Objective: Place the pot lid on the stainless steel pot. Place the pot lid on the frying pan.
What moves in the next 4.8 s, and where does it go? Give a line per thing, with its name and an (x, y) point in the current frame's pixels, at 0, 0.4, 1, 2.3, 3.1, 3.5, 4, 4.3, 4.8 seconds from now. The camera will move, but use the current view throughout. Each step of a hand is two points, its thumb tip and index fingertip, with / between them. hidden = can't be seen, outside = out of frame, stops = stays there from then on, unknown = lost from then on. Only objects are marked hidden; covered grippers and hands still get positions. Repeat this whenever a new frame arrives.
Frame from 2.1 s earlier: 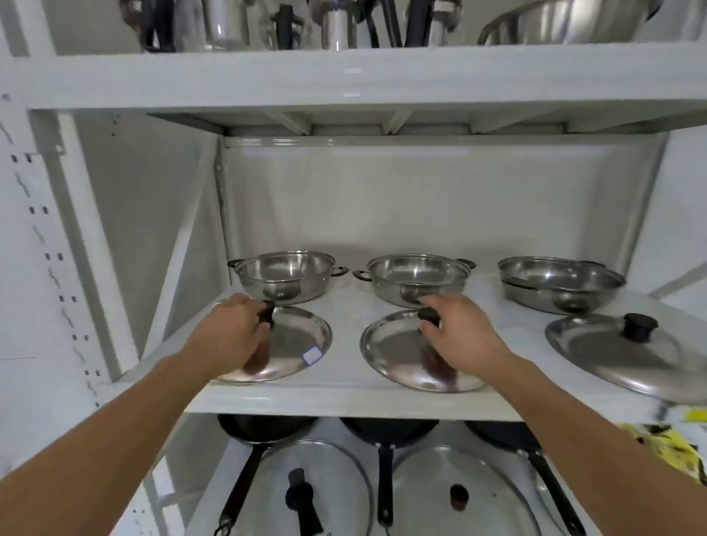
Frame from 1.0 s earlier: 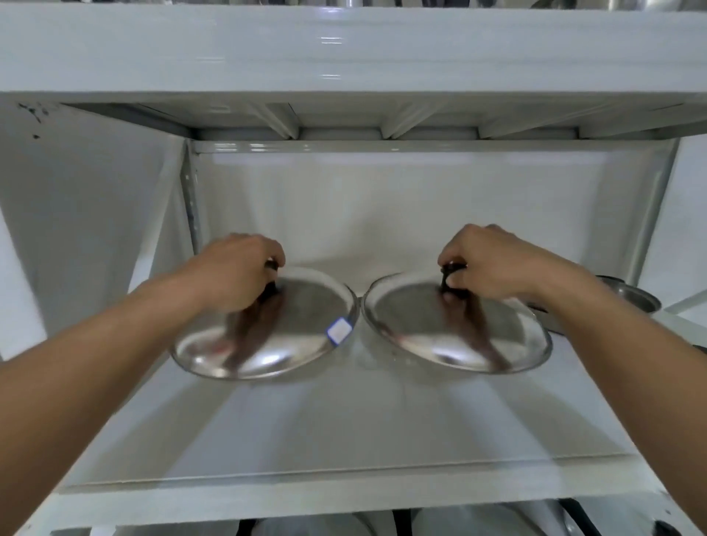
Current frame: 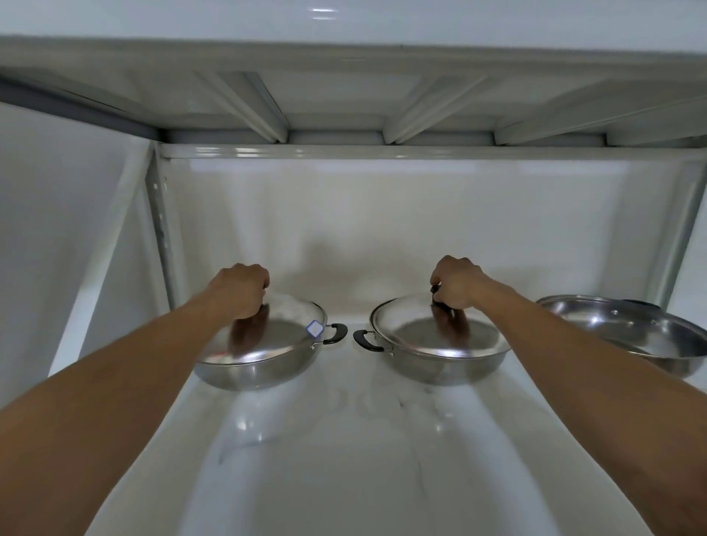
steel lid with black knob: outside outside outside outside (604, 323) (597, 323) (577, 307) stops
left hand: (253, 287)/(261, 282) (255, 288)/(261, 284) (316, 278)/(308, 266) (570, 349)/(582, 350) (575, 348)/(590, 351) (575, 348)/(590, 353) (605, 341)/(607, 357) outside outside
right hand: (442, 294)/(440, 291) (438, 295)/(439, 295) (472, 292)/(466, 280) outside (626, 299)/(613, 292) (624, 302)/(611, 291) (675, 299)/(654, 276) outside outside

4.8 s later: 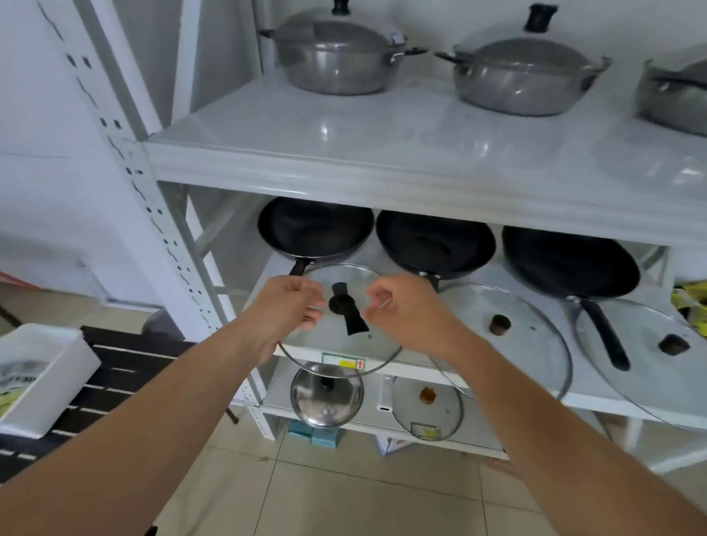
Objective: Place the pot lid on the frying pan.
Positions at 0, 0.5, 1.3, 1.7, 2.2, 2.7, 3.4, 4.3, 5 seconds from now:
glass lid with black stand handle: (340, 320) (342, 322) (327, 324) (325, 244) (306, 229) (311, 229) stops
glass lid with brown wooden knob: (499, 343) (499, 343) (499, 343) (499, 343) (499, 343) (499, 343) (499, 343) (492, 351) (497, 296)
left hand: (315, 298)/(323, 296) (297, 296)/(285, 288) (275, 290)/(273, 293) (278, 293)/(278, 286) (272, 291)/(268, 275) (277, 290)/(271, 273) (339, 287)/(336, 269) (431, 300)/(435, 314) (430, 300)/(436, 313)
right hand: (365, 311)/(367, 297) (341, 317)/(344, 300) (344, 301)/(323, 293) (328, 223)/(328, 227) (305, 206)/(307, 204) (311, 210)/(314, 206) (365, 239)/(368, 245) (488, 318)/(497, 315) (504, 256)/(514, 264)

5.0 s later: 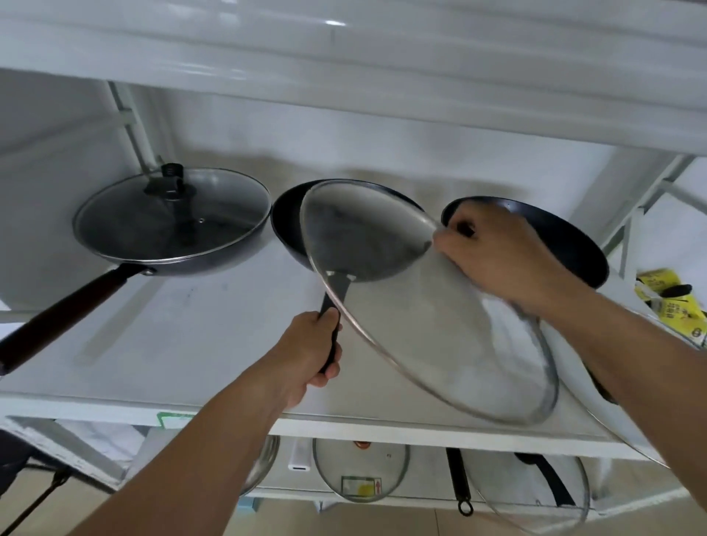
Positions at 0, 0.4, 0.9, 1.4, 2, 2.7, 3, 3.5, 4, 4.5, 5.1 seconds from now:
glass lid with brown wooden knob: (429, 301) (374, 225) (352, 225) stops
glass lid with brown wooden knob: (630, 387) (630, 387) (630, 387) (630, 387) (630, 387) (630, 387) (687, 392) outside (656, 291) (531, 248) (523, 247)
left hand: (331, 312)/(341, 333) (329, 312)/(343, 330) (334, 308)/(336, 330) (333, 305)/(336, 329) (382, 296)/(373, 276) (601, 343)/(605, 357) (594, 338)/(605, 354) (577, 333)/(587, 352) (579, 336)/(590, 354) (577, 334)/(574, 353) (577, 334)/(577, 350)
right hand: (436, 234)/(452, 247) (366, 191)/(379, 185) (348, 193)/(359, 189) (346, 193)/(357, 189) (394, 233)/(402, 232) (649, 340)/(641, 321) (653, 348)/(666, 344) outside (646, 246)/(647, 250) (524, 217)/(533, 218) (520, 217)/(528, 217)

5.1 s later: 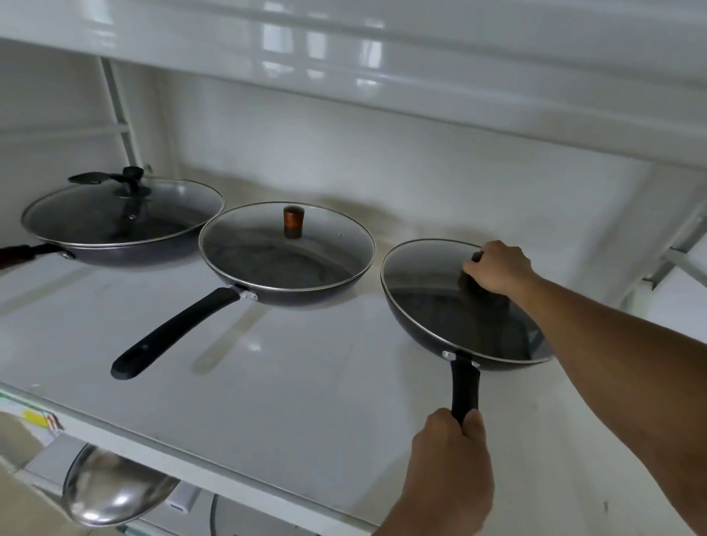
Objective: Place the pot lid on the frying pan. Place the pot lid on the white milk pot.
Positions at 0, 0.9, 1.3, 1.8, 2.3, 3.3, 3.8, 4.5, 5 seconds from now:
wide steel lid with black knob: (116, 486) (116, 486) (116, 486) (116, 486) (124, 471) (110, 472) (136, 374) (166, 359) (167, 358)
glass lid with gold crown knob: (249, 519) (249, 519) (249, 519) (249, 519) (249, 519) (249, 521) (231, 406) (244, 387) (248, 384)
left hand: (470, 409)/(476, 433) (421, 419)/(393, 362) outside/(105, 487) (47, 504)/(68, 459) (119, 467)/(131, 441) (108, 458)/(118, 447) (132, 362)/(137, 353) (161, 349)/(161, 345) (162, 349)/(162, 343)
right hand: (468, 264)/(483, 267) (409, 332)/(433, 295) outside/(152, 493) (95, 511)/(138, 464) (231, 481)/(253, 458) (249, 499)/(259, 491) (240, 388)/(238, 390) (257, 370)/(246, 374) (255, 369)/(251, 371)

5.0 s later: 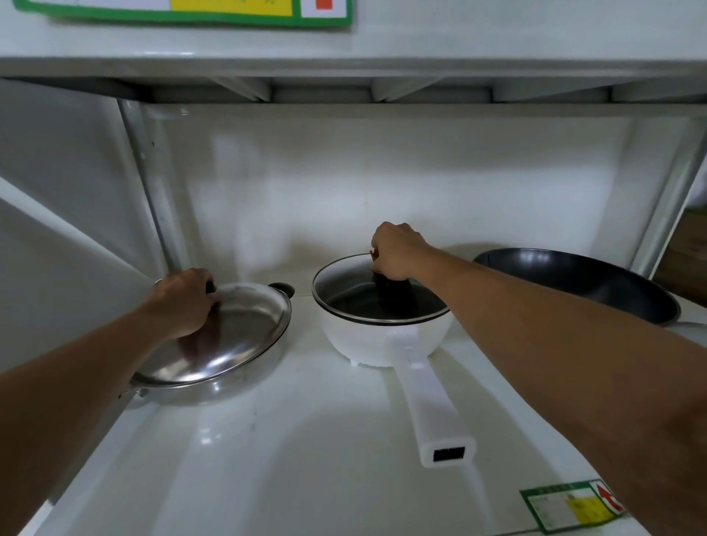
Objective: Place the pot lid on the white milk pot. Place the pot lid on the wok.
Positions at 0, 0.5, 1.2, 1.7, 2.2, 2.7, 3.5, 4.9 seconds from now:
wide steel lid with black knob: (208, 335) (208, 335) (257, 327) stops
glass lid with long curved black handle: outside outside outside outside outside outside (645, 305) hidden
left hand: (214, 292)/(209, 288) (214, 292)/(209, 288) (287, 260)/(272, 251) (696, 327)/(675, 341) outside outside outside unknown
right hand: (383, 263)/(384, 260) (382, 263)/(384, 257) (403, 251)/(407, 239) outside outside outside outside unknown

